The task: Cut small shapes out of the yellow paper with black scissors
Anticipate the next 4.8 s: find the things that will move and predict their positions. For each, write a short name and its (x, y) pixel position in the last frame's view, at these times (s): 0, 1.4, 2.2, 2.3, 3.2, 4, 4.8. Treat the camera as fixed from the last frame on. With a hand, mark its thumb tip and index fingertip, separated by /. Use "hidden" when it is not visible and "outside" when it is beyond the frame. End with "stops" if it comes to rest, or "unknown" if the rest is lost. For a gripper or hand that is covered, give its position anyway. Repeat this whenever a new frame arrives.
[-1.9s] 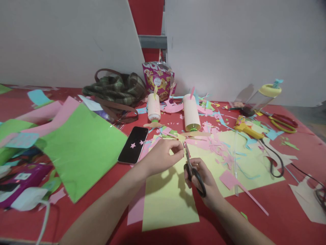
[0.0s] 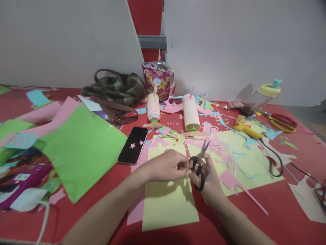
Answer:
black-handled scissors: (199, 161) (192, 167) (193, 165) (193, 165) (195, 164) (195, 164) (192, 166)
small yellow paper piece: (189, 170) (186, 151) (189, 152) (190, 152) (192, 152) (192, 152) (187, 153)
left hand: (184, 170)/(185, 177) (184, 151)/(185, 160) (188, 154)/(189, 164) (189, 155)/(190, 163) (190, 155)/(192, 162) (190, 155)/(191, 163) (186, 154)/(183, 162)
right hand: (190, 171)/(198, 160) (194, 178)/(189, 162) (198, 174)/(191, 162) (198, 174)/(192, 162) (201, 173)/(193, 161) (201, 172)/(193, 162) (197, 177)/(191, 167)

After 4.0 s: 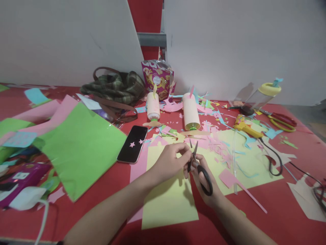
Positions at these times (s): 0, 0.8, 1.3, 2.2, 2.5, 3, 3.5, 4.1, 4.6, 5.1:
black-handled scissors: (195, 163) (191, 165) (189, 167) (199, 160) (198, 160) (202, 160) (197, 160) (191, 165) stops
small yellow paper piece: (192, 151) (187, 152) (183, 152) (187, 171) (187, 171) (190, 167) (188, 158) (187, 151) stops
left hand: (190, 154)/(191, 162) (185, 153)/(183, 161) (181, 155)/(177, 162) (182, 173)/(180, 181) (183, 174)/(181, 181) (187, 170)/(185, 177) (188, 158)/(185, 168) (186, 154)/(185, 163) stops
right hand: (201, 171)/(192, 161) (197, 176)/(190, 166) (192, 177)/(188, 167) (188, 170)/(197, 158) (188, 171)/(196, 159) (191, 168)/(200, 158) (192, 169)/(196, 157) (196, 176)/(190, 163) stops

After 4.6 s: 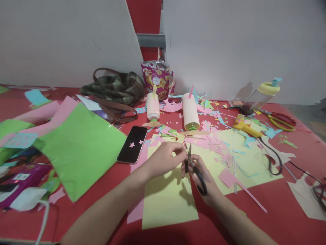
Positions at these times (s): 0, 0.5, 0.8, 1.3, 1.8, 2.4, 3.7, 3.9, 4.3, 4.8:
black-handled scissors: (191, 165) (192, 164) (191, 165) (189, 166) (188, 167) (200, 160) (202, 162) (200, 161) (191, 165) (191, 166)
small yellow paper piece: (187, 151) (188, 151) (187, 151) (183, 153) (181, 153) (187, 169) (190, 167) (188, 163) (184, 148) (187, 151)
left hand: (185, 153)/(185, 163) (185, 153)/(186, 163) (185, 154)/(184, 162) (181, 155)/(179, 163) (178, 156)/(176, 164) (181, 171)/(179, 179) (187, 169)/(185, 179) (186, 163)/(183, 173) (183, 148)/(183, 159) (185, 153)/(185, 163)
right hand: (195, 175)/(189, 163) (195, 173)/(190, 163) (194, 173)/(189, 164) (191, 175)/(188, 165) (188, 176)/(188, 167) (190, 169)/(198, 159) (190, 169)/(199, 158) (190, 168)/(197, 158) (189, 174)/(190, 165) (191, 175)/(190, 164)

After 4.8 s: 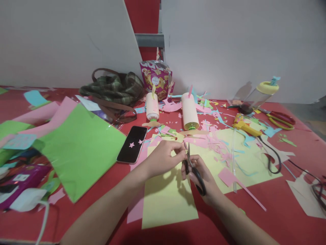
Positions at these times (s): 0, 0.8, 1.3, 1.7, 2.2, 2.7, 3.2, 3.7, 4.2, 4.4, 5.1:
black-handled scissors: (191, 165) (190, 165) (188, 166) (187, 168) (187, 166) (195, 164) (194, 165) (199, 161) (200, 161) (200, 161) (191, 163)
small yellow paper piece: (186, 150) (186, 151) (183, 152) (181, 153) (179, 153) (183, 172) (184, 171) (189, 167) (190, 166) (190, 166) (183, 146)
left hand: (184, 153)/(184, 162) (184, 152)/(184, 162) (180, 155)/(178, 162) (178, 156)/(175, 163) (177, 155)/(175, 164) (178, 172)/(175, 181) (180, 174)/(176, 180) (186, 168)/(184, 177) (186, 167)/(185, 176) (186, 168)/(185, 176) (182, 147)/(182, 157)
right hand: (190, 174)/(189, 164) (189, 173)/(189, 164) (188, 175)/(188, 167) (185, 175)/(187, 167) (185, 173)/(188, 165) (184, 173)/(194, 161) (183, 176)/(193, 163) (188, 168)/(198, 159) (190, 168)/(199, 158) (191, 167)/(199, 158) (188, 170)/(190, 159)

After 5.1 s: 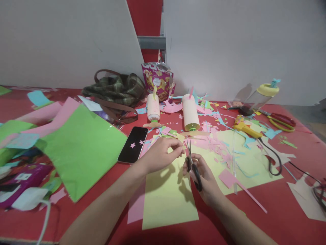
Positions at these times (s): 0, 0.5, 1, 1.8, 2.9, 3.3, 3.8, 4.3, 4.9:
black-handled scissors: (192, 163) (189, 165) (190, 164) (190, 164) (192, 163) (198, 161) (200, 161) (201, 161) (192, 167)
small yellow paper piece: (184, 146) (183, 146) (184, 150) (185, 150) (184, 154) (187, 168) (189, 165) (190, 166) (187, 153)
left hand: (183, 148)/(182, 158) (182, 146)/(180, 155) (183, 150)/(182, 160) (183, 152)/(183, 161) (181, 154)/(181, 163) (182, 170)/(182, 180) (183, 168)/(182, 177) (187, 167)/(183, 177) (185, 154)/(184, 163)
right hand: (189, 170)/(191, 160) (195, 177)/(186, 161) (196, 175)/(188, 161) (195, 172)/(188, 162) (193, 171)/(192, 159) (188, 171)/(197, 158) (190, 167)/(198, 159) (190, 167)/(199, 158) (189, 174)/(189, 164)

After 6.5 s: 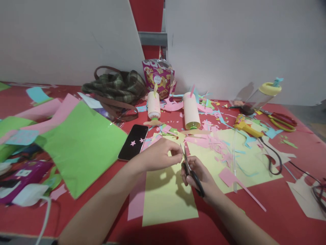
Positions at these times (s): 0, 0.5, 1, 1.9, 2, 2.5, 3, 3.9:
black-handled scissors: (188, 167) (194, 162) (197, 161) (204, 159) (202, 159) (190, 167) stops
small yellow paper piece: (182, 154) (184, 166) (186, 171) (193, 164) (191, 164) (183, 155) stops
left hand: (179, 157)/(179, 165) (180, 165)/(177, 173) (181, 173)/(178, 179) (190, 166)/(186, 176) (189, 165)/(186, 174) (180, 157)/(178, 166) stops
right hand: (187, 178)/(187, 166) (187, 171)/(193, 160) (185, 175)/(194, 160) (192, 165)/(202, 155) (191, 167)/(200, 155) (187, 177)/(188, 165) stops

